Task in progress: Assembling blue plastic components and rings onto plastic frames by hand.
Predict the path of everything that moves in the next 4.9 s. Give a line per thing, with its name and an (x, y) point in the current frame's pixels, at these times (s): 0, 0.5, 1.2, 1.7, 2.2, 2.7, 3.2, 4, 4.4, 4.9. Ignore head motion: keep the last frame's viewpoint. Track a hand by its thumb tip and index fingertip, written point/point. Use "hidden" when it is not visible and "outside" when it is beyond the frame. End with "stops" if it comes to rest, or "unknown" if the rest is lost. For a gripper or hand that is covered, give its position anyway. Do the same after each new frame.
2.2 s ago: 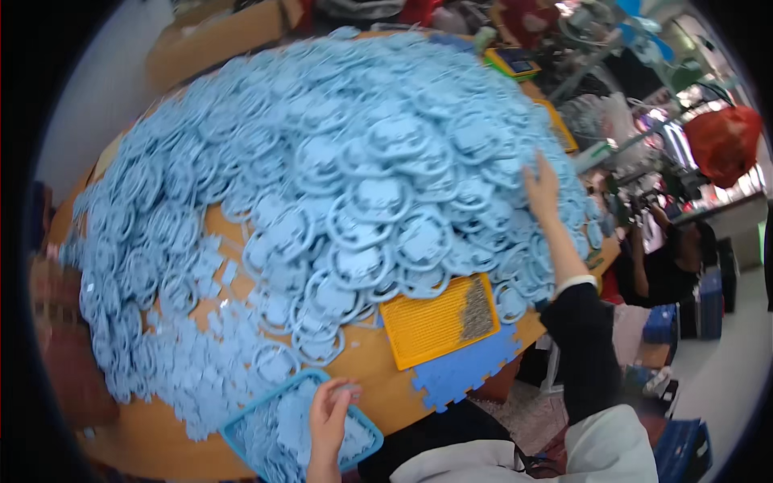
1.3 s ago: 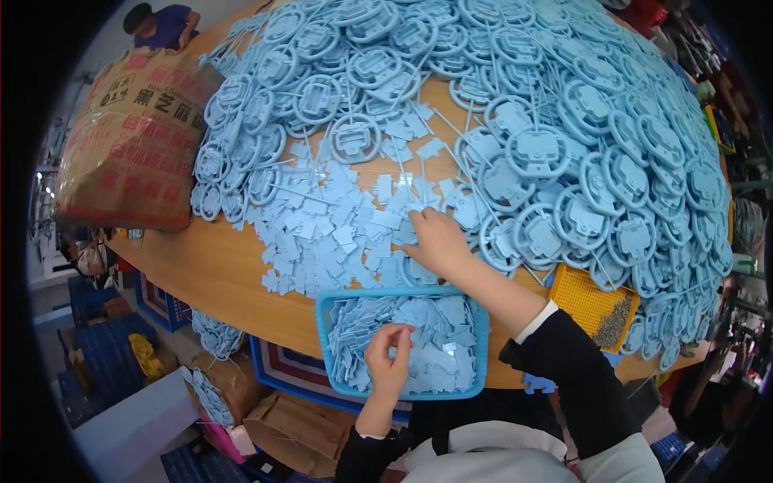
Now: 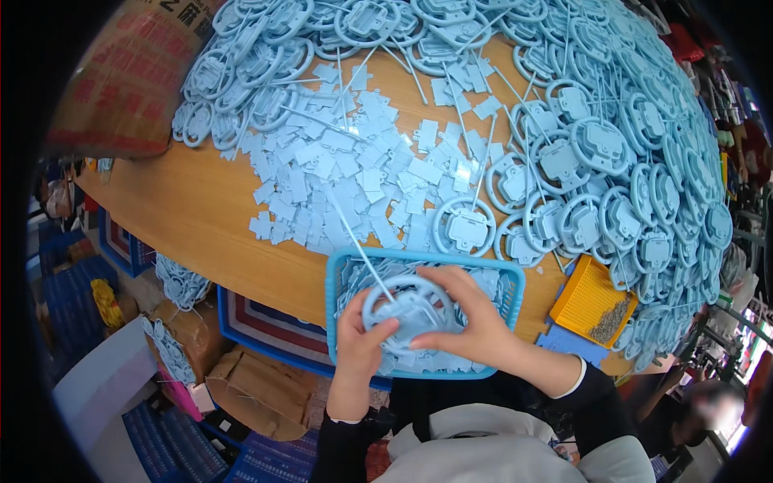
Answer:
blue plastic steering wheel with rod: (408, 314) (377, 317) (447, 302) (460, 300) (497, 313) (716, 218) (704, 203) hidden hidden hidden
small blue plastic cover plate: hidden hidden (461, 311) (470, 302) (494, 315) (724, 226) (711, 207) hidden hidden hidden
left hand: (391, 322)/(376, 283) (370, 329)/(337, 294) (467, 340)/(415, 286) (459, 321)/(424, 283) (481, 339)/(469, 275) (508, 325)/(515, 289) (500, 312)/(501, 287) (430, 312)/(430, 303) (361, 318)/(363, 315) (369, 311)/(370, 307)
right hand: (420, 325)/(424, 276) (464, 312)/(461, 302) (475, 326)/(479, 316) (474, 316)/(494, 275) (494, 329)/(513, 293) (729, 221)/(741, 226) (712, 206)/(721, 202) (459, 207)/(467, 184) (451, 58)/(470, 32) (424, 24)/outside

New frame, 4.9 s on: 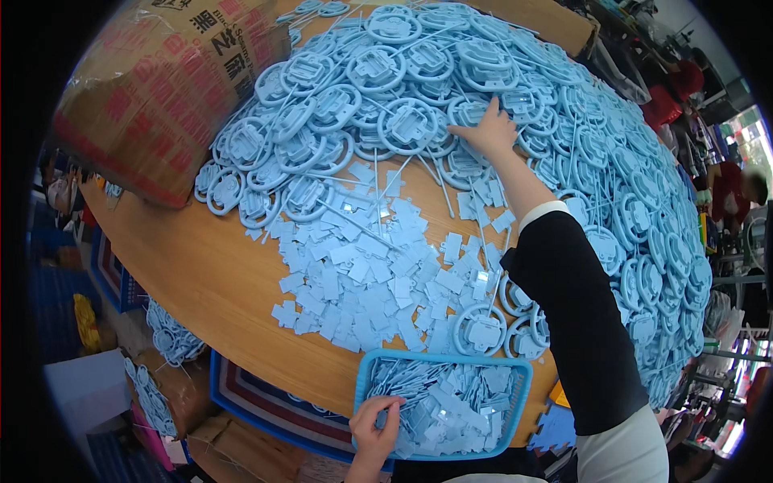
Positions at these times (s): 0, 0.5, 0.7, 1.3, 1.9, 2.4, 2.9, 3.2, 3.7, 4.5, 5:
blue plastic steering wheel with rod: (469, 115) (487, 185) (477, 349) (454, 401) (500, 386) (517, 384) (515, 386) (517, 393) (511, 390) (521, 397) (603, 381)
small blue plastic cover plate: hidden hidden hidden hidden (568, 395) (533, 398) (528, 395) (530, 400) (515, 393) (520, 402) (602, 385)
left hand: (394, 404)/(395, 400) (412, 399)/(412, 390) (441, 392)/(432, 358) (437, 410)/(417, 373) (482, 396)/(461, 346) (526, 424)/(486, 351) (519, 417)/(480, 350) (517, 422)/(485, 353) (511, 416)/(481, 351) (519, 421)/(517, 359) (511, 392)/(511, 356)
right hand: (452, 132)/(497, 100) (477, 213)/(509, 170) (478, 388)/(498, 322) (488, 377)/(492, 367) (571, 399)/(571, 393) (537, 403)/(543, 392) (540, 408)/(546, 391) (542, 412)/(550, 392) (526, 415)/(546, 355) (524, 407)/(526, 377) (614, 384)/(615, 369)

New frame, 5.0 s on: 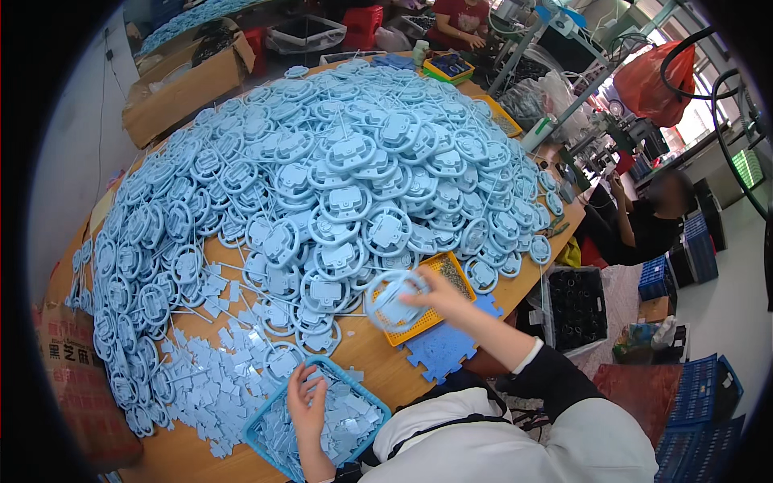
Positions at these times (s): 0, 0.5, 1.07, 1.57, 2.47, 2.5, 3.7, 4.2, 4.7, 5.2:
blue plastic steering wheel with rod: (397, 301) (500, 204) (466, 112) hidden hidden hidden hidden hidden hidden hidden
blue plastic steering wheel with rod: (187, 263) (187, 263) (187, 263) (187, 263) (192, 257) (193, 258) (296, 450) (312, 461) (308, 454) (373, 469)
small blue plastic cover plate: (400, 304) (501, 207) hidden hidden hidden hidden hidden hidden hidden hidden
small blue plastic cover plate: hidden hidden hidden hidden hidden hidden hidden hidden (340, 370) (376, 391)
left hand: (325, 384)/(303, 363) (303, 385)/(289, 373) (309, 385)/(296, 375) (300, 382)/(291, 373) (278, 428)/(275, 423) (279, 429)/(276, 425) (284, 462)/(278, 449) (303, 470)/(296, 460) (311, 454)/(297, 446) (374, 467)/(355, 462)
right hand: (402, 296)/(406, 278) (511, 205)/(515, 202) (463, 109)/(469, 112) (458, 117)/(475, 116) (208, 258)/(210, 259) (207, 255)/(209, 256) (334, 382)/(319, 378) (328, 367)/(315, 365) (348, 361)/(340, 359) (384, 373)/(378, 369)

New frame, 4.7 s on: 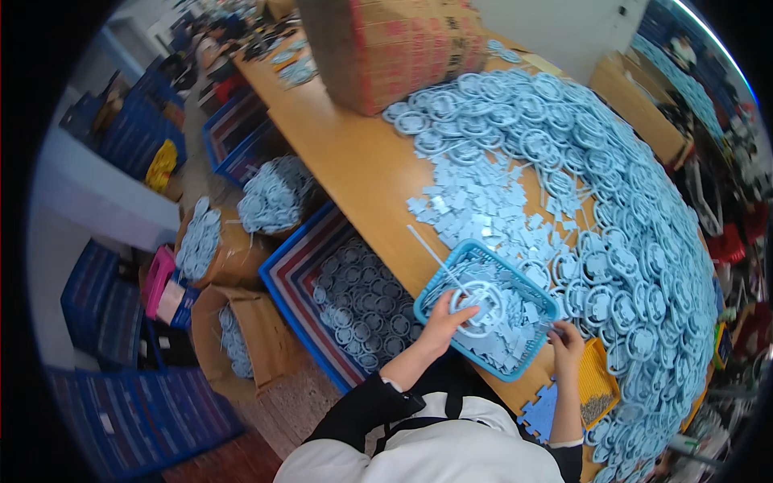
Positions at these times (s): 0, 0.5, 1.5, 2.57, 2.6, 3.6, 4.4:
blue plastic steering wheel with rod: (478, 308) (461, 368) (394, 380) (410, 356) (418, 355) (575, 294) (532, 274)
small blue plastic cover plate: (556, 331) (549, 363) (402, 393) (414, 361) (420, 359) (574, 297) (532, 275)
left hand: (476, 310)/(470, 295) (460, 372)/(454, 352) (395, 409)/(377, 365) (403, 375)/(408, 347) (409, 373)/(414, 345) (401, 264)/(387, 240) (408, 264)/(393, 236)
right hand: (552, 336)/(554, 329) (556, 368)/(554, 362) (408, 402)/(415, 382) (416, 363)/(439, 337) (422, 359)/(452, 329) (581, 295)/(588, 293) (561, 356)/(579, 345)

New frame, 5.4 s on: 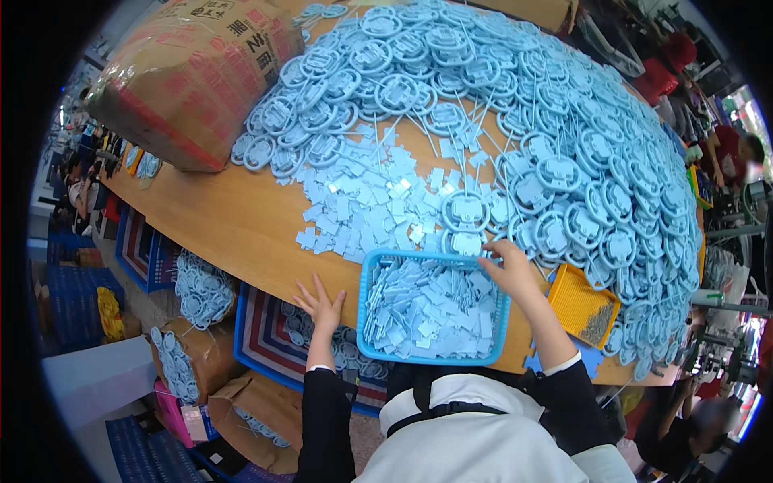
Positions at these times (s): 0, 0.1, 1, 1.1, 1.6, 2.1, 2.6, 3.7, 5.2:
blue plastic steering wheel with rod: (446, 118) (446, 118) (446, 118) (445, 118) (500, 139) (514, 301) (395, 288) (465, 260) (475, 281)
small blue plastic cover plate: hidden hidden hidden hidden hidden hidden hidden (478, 269) (459, 282)
left hand: (344, 293)/(313, 274) (344, 292)/(314, 272) (338, 280)/(296, 264) unknown
right hand: (483, 261)/(487, 249) (482, 256)/(486, 243) (452, 168)/(463, 167) (460, 162)/(467, 162) (534, 151)/(539, 152) (536, 250)/(531, 246) (472, 327)/(469, 307) (479, 290)/(487, 256) (460, 297)/(478, 252)

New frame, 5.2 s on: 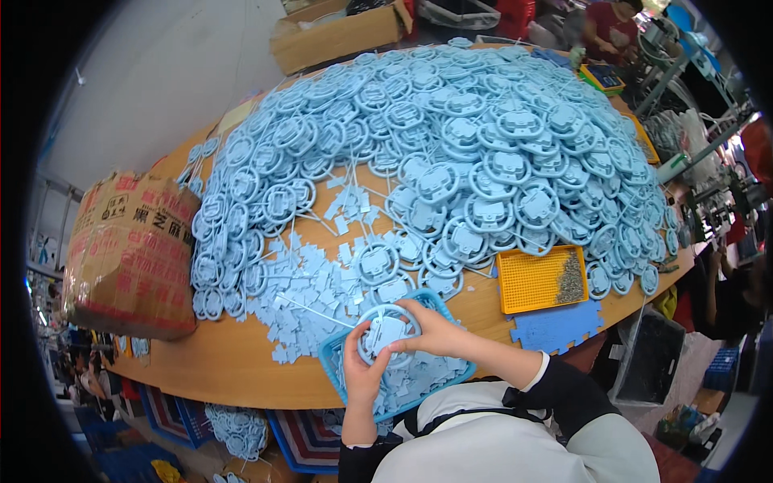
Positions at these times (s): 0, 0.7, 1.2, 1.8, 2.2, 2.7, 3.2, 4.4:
blue plastic steering wheel with rod: (388, 334) (495, 180) (542, 125) hidden hidden hidden hidden hidden
small blue plastic cover plate: (390, 336) (496, 184) (544, 125) hidden hidden hidden hidden hidden
left hand: (389, 349)/(366, 324) (356, 336)/(349, 319) (347, 343)/(345, 334) (345, 344)/(343, 337) (317, 346)/(307, 338) (258, 267)/(227, 258) (253, 221)/(233, 215) (263, 384)/(252, 384)
right hand: (392, 349)/(396, 301) (497, 187)/(518, 166) (544, 118)/(563, 120) (489, 145)/(497, 128) (380, 284)/(375, 268) (408, 287)/(394, 259) (416, 232)/(415, 206) (273, 169)/(279, 144)

